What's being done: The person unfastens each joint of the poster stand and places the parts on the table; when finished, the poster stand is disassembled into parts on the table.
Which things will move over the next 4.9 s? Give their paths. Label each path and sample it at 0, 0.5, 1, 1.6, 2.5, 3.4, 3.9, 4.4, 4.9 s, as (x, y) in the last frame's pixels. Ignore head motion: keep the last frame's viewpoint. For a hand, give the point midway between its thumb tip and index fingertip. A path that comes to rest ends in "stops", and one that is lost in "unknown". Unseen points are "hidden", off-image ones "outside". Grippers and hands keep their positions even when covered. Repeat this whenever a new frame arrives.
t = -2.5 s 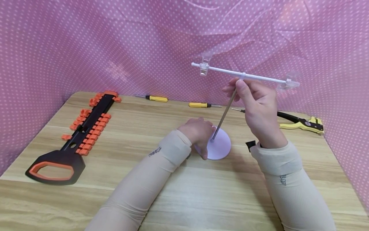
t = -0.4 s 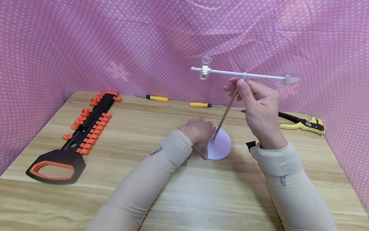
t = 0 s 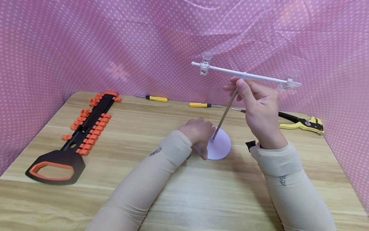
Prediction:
white crossbar with two clear clips: (244, 74) (244, 74) (246, 73) (249, 71) (251, 71) (253, 70) (255, 69) stops
right hand: (231, 81) (231, 81) (232, 81) (234, 79) (235, 79) (238, 76) (240, 75) stops

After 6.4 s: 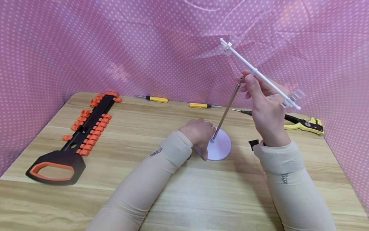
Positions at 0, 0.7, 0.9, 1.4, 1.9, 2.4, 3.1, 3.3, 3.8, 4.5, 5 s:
white crossbar with two clear clips: (255, 71) (265, 67) (267, 67) (281, 63) (276, 65) (263, 69) (247, 79) (244, 81) (241, 86) (238, 90) (236, 95)
right hand: (241, 75) (250, 71) (251, 70) (263, 66) (259, 69) (250, 74) (238, 86) (237, 87) (235, 89) (234, 94) (232, 98)

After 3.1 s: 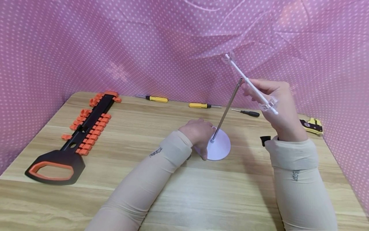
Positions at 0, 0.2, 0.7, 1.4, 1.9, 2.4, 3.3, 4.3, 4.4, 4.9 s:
white crossbar with two clear clips: (247, 80) (243, 82) (241, 86) (238, 90) (236, 95) (235, 101) (232, 109) (229, 115) stops
right hand: (238, 86) (237, 87) (235, 89) (234, 94) (232, 98) (230, 103) (228, 110) (226, 116) stops

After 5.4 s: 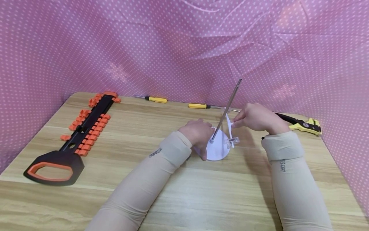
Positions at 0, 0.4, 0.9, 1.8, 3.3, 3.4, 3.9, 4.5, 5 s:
white crossbar with two clear clips: (229, 123) (229, 125) (230, 127) (229, 129) (231, 133) stops
right hand: (228, 126) (228, 126) (228, 128) (227, 129) (231, 133) (231, 133) (231, 133) (237, 135) (234, 134)

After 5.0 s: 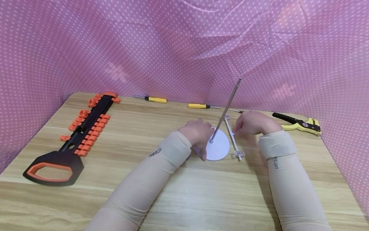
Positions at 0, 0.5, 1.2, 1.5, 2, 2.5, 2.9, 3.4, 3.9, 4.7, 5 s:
right hand: (233, 134) (222, 113) (219, 105) (219, 102) (223, 101) (226, 101) (225, 101) stops

